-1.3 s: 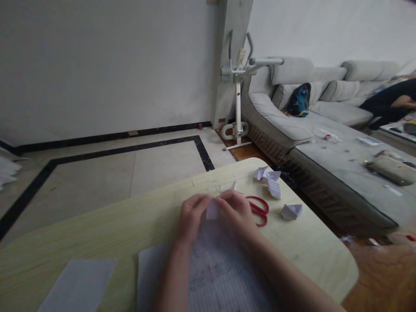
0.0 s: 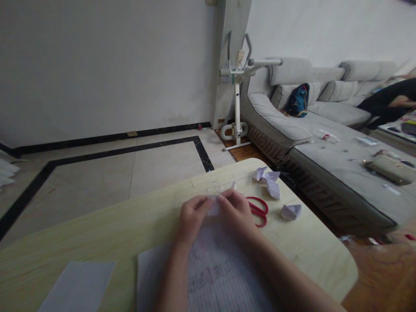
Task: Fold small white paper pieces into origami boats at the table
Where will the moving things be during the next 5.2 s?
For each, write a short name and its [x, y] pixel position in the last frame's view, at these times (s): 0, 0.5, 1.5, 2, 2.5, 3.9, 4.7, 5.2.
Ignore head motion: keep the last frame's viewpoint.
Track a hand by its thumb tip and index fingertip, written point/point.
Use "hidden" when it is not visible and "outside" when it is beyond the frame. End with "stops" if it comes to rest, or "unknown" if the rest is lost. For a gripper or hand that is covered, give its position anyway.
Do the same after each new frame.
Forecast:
small folded white paper: [214, 206] [215, 203] [213, 202] [213, 200] [213, 201] [209, 198] [208, 196] [213, 197]
left hand: [214, 199]/[216, 201] [214, 200]/[215, 206] [212, 197]/[213, 205] [211, 197]/[211, 205] [211, 198]/[212, 204] [208, 195]/[209, 201] [207, 196]/[206, 209] [212, 196]/[215, 200]
right hand: [220, 197]/[221, 202] [220, 195]/[222, 201] [218, 200]/[222, 208] [217, 199]/[220, 208] [218, 199]/[219, 208] [218, 202]/[220, 212] [219, 201]/[219, 202] [220, 199]/[218, 202]

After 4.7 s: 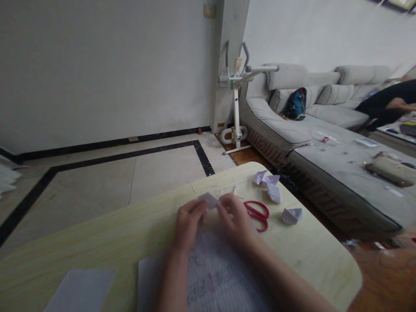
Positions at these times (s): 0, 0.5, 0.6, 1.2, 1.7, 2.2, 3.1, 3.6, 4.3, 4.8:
small folded white paper: [209, 201] [213, 203] [214, 201] [221, 207] [225, 210] hidden hidden hidden [210, 202] [216, 205]
left hand: [207, 201]/[206, 215] [213, 202]/[216, 206] [211, 202]/[215, 205] [219, 209]/[223, 207] [221, 210]/[224, 210] [223, 212]/[225, 216] [220, 210]/[223, 212] [219, 209]/[221, 211] [206, 201]/[206, 204] [214, 205]/[215, 209]
right hand: [220, 206]/[219, 208] [220, 205]/[219, 207] [223, 202]/[222, 205] [247, 188]/[232, 187] [248, 187]/[232, 188] [246, 190]/[233, 190] [242, 190]/[232, 191] [239, 191]/[231, 193] [224, 199]/[223, 196] [223, 200]/[224, 209]

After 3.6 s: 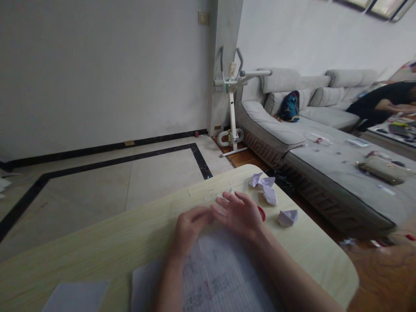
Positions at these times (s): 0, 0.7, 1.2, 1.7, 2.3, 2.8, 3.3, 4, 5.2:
small folded white paper: hidden [206, 206] [212, 209] [210, 211] [208, 218] [210, 218] [210, 210] [209, 208] [204, 210]
left hand: [214, 213]/[217, 215] [202, 205]/[202, 208] [210, 209]/[211, 213] [208, 208]/[208, 211] [208, 208]/[208, 211] [210, 210]/[211, 213] [207, 207]/[208, 213] [207, 207]/[207, 210] [203, 207]/[205, 206]
right hand: [235, 195]/[227, 197] [220, 202]/[219, 200] [219, 204]/[221, 213] [216, 209]/[218, 214] [214, 209]/[215, 214] [215, 208]/[217, 215] [214, 209]/[218, 220] [211, 214]/[212, 223] [217, 214]/[211, 209]

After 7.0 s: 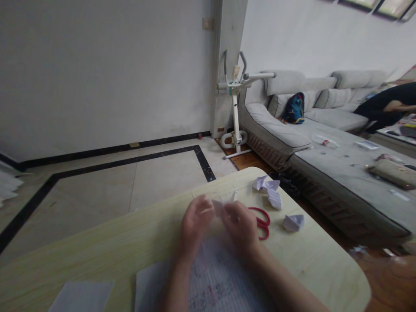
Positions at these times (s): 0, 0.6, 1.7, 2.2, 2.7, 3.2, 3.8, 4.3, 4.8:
small folded white paper: [218, 209] [219, 211] [216, 218] [228, 211] [236, 224] [244, 238] [188, 233] stops
left hand: [211, 210]/[205, 198] [212, 210]/[218, 209] [211, 214]/[216, 219] [194, 204]/[197, 201] [181, 233]/[186, 233] outside/[189, 291] [181, 232]/[186, 243] [184, 233]/[185, 247] [185, 234]/[187, 247]
right hand: [223, 211]/[223, 216] [219, 214]/[218, 202] [221, 210]/[219, 212] [228, 207]/[227, 207] [234, 273]/[234, 273] [244, 229]/[243, 226] [192, 223]/[191, 223] [196, 223]/[194, 224] [196, 224]/[192, 224]

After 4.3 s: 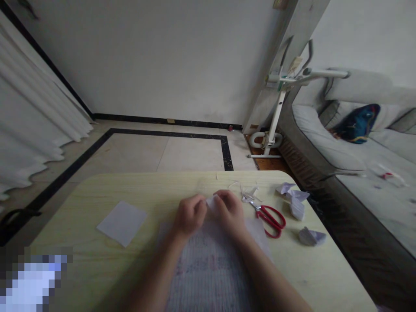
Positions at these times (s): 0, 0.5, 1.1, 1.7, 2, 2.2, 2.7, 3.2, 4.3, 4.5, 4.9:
left hand: [206, 201]/[204, 213] [206, 203]/[205, 213] [201, 201]/[203, 207] [204, 200]/[206, 201] [203, 201]/[206, 199] [205, 202]/[207, 202] [205, 203]/[207, 208] [202, 201]/[204, 201] [207, 204]/[208, 209] stops
right hand: [218, 198]/[215, 198] [217, 199]/[214, 198] [212, 202]/[210, 203] [214, 202]/[211, 197] [215, 201]/[212, 195] [216, 201]/[213, 200] [216, 199]/[212, 197] [215, 200]/[210, 195] [220, 203]/[217, 193] [216, 208]/[213, 196] [214, 210]/[210, 200]

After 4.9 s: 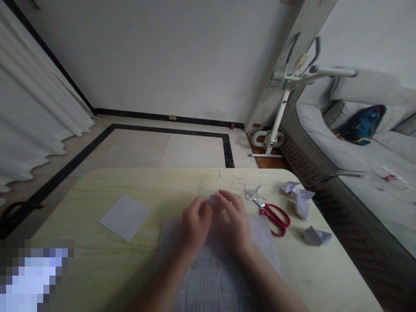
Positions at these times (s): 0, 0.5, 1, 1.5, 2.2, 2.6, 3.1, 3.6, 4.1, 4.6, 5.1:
small folded white paper: [212, 200] [216, 204] [214, 201] [219, 201] [219, 207] [219, 206] [219, 206] [218, 206] [216, 208] stops
left hand: [209, 203]/[211, 209] [212, 205]/[215, 206] [210, 202]/[215, 204] [217, 206]/[220, 200] [223, 212]/[219, 202] [220, 209]/[220, 198] [224, 213]/[222, 199] [222, 209]/[219, 205] [222, 210]/[220, 208] [221, 209]/[220, 208] [218, 208]/[219, 206]
right hand: [217, 207]/[214, 197] [220, 208]/[218, 203] [219, 214]/[212, 204] [227, 208]/[222, 196] [223, 202]/[224, 204] [224, 201]/[222, 203] [224, 201]/[221, 206] [227, 200]/[226, 206] [225, 201]/[224, 206] stops

